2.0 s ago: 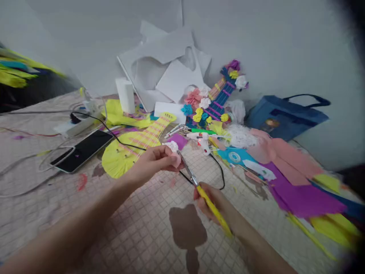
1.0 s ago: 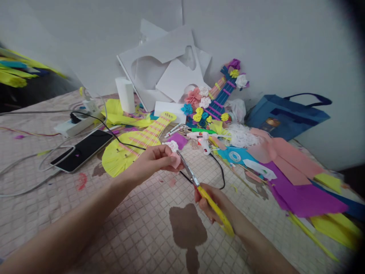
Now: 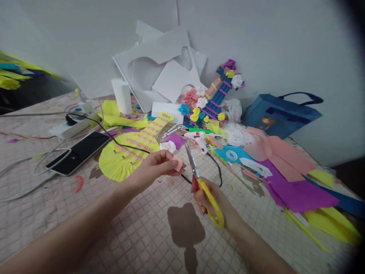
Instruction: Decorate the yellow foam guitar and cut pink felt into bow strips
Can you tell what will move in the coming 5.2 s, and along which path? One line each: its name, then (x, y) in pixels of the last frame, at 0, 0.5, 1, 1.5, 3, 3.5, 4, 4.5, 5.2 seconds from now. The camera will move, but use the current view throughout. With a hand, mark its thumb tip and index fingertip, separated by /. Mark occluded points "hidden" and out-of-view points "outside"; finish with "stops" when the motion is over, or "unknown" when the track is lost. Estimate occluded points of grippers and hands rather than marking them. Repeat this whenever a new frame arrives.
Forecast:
scissors with yellow and red handles: (198, 178) (206, 170) (195, 180) (191, 183) (202, 173) (210, 168) (208, 168) (211, 168) (193, 184)
small pink felt piece: (179, 164) (187, 177) (172, 155) (172, 156) (179, 164) (189, 178) (185, 181) (188, 181) (174, 159)
left hand: (179, 162)/(173, 165) (190, 179)/(186, 179) (175, 155)/(171, 157) (175, 156)/(171, 160) (182, 167)/(176, 170) (184, 173)/(188, 167) (189, 177)/(185, 180) (191, 178)/(188, 184) (175, 156)/(171, 160)
right hand: (191, 191)/(193, 193) (188, 182)/(193, 181) (191, 191)/(191, 196) (184, 193)/(190, 197) (187, 186)/(193, 185) (193, 183)/(196, 180) (197, 177)/(196, 181) (192, 180)/(198, 178) (186, 196)/(192, 199)

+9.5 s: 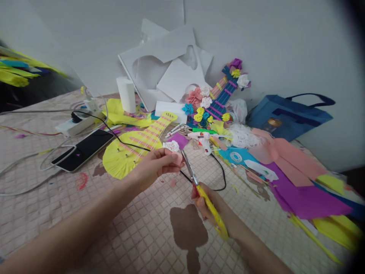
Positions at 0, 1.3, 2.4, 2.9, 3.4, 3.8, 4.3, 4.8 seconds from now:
left hand: (179, 155)/(176, 159) (176, 155)/(177, 159) (183, 161)/(177, 163) (183, 160)/(176, 162) (182, 160)/(176, 162) (182, 160)/(176, 162) stops
right hand: (191, 197)/(197, 201) (185, 196)/(194, 200) (196, 200)/(202, 203) (196, 201)/(202, 203) (196, 201)/(201, 204) (196, 200)/(203, 204) stops

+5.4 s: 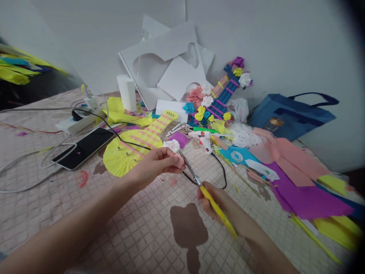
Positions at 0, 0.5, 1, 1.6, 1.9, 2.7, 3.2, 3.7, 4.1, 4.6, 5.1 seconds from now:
scissors with yellow and red handles: (201, 186) (201, 186) (201, 186) (205, 177) (212, 172) (227, 173) (241, 180) (246, 179) stops
small pink felt piece: (180, 162) (179, 161) (179, 160) (184, 167) (191, 182) (182, 154) (181, 155) (180, 155) (170, 155) (172, 174) (173, 170)
left hand: (182, 159)/(176, 162) (182, 157)/(175, 161) (182, 158)/(175, 160) (186, 164)/(180, 169) (195, 180)/(190, 184) (182, 156)/(185, 155) (186, 160)/(186, 160) (184, 156)/(182, 156) (170, 153)/(169, 155) (176, 171)/(171, 175) (175, 164)/(173, 170)
right hand: (197, 201)/(201, 203) (199, 203)/(202, 203) (197, 200)/(203, 203) (195, 188)/(199, 190) (194, 187)/(198, 184) (223, 181)/(228, 180) (243, 186)/(245, 177) (212, 172)/(210, 166) (184, 164)/(183, 164) (191, 162)/(190, 162) (183, 173)/(174, 171)

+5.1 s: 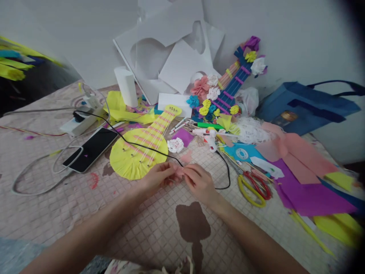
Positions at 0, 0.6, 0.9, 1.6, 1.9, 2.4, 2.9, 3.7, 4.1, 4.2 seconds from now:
white marker with pink band: hidden hidden (179, 125) (179, 125) (179, 125) (179, 125) (179, 125) (170, 125) (165, 125) (162, 129)
small purple paper scrap: (184, 137) (184, 137) (184, 137) (184, 137) (184, 137) (181, 135) (187, 148) (194, 168) stops
white paper flower: (175, 145) (175, 145) (175, 145) (175, 145) (175, 145) (175, 145) (176, 152) (182, 150) stops
left hand: (180, 167)/(178, 172) (183, 173)/(180, 175) (182, 173)/(180, 169) (178, 184)/(181, 187) (177, 183)/(180, 186) (177, 180)/(179, 184) (181, 170)/(180, 170) (145, 163)/(147, 166) (124, 145)/(127, 148) (127, 143)/(130, 145)
right hand: (187, 175)/(179, 173) (180, 176)/(183, 176) (186, 171)/(188, 173) (190, 150)/(187, 148) (189, 147)/(185, 146) (188, 147)/(184, 144) (189, 157)/(186, 158) (172, 130)/(167, 128) (167, 117)/(164, 114) (167, 118)/(163, 116)

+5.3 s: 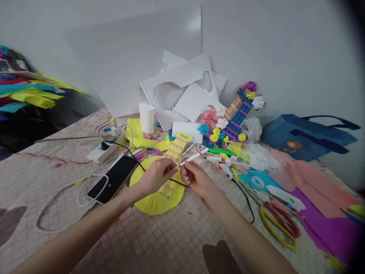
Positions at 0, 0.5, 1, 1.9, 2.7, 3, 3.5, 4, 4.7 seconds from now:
white marker with pink band: (193, 158) (179, 153) (167, 138) (122, 108) (123, 109) stops
white marker cap: (177, 167) (164, 164) (134, 147) (88, 120) stops
left hand: (175, 170)/(175, 173) (163, 168)/(160, 179) (109, 121)/(100, 124) (107, 121)/(96, 123) stops
right hand: (184, 163)/(182, 165) (172, 149)/(175, 158) (156, 137)/(157, 144) (108, 108)/(112, 111) (110, 113)/(112, 115) stops

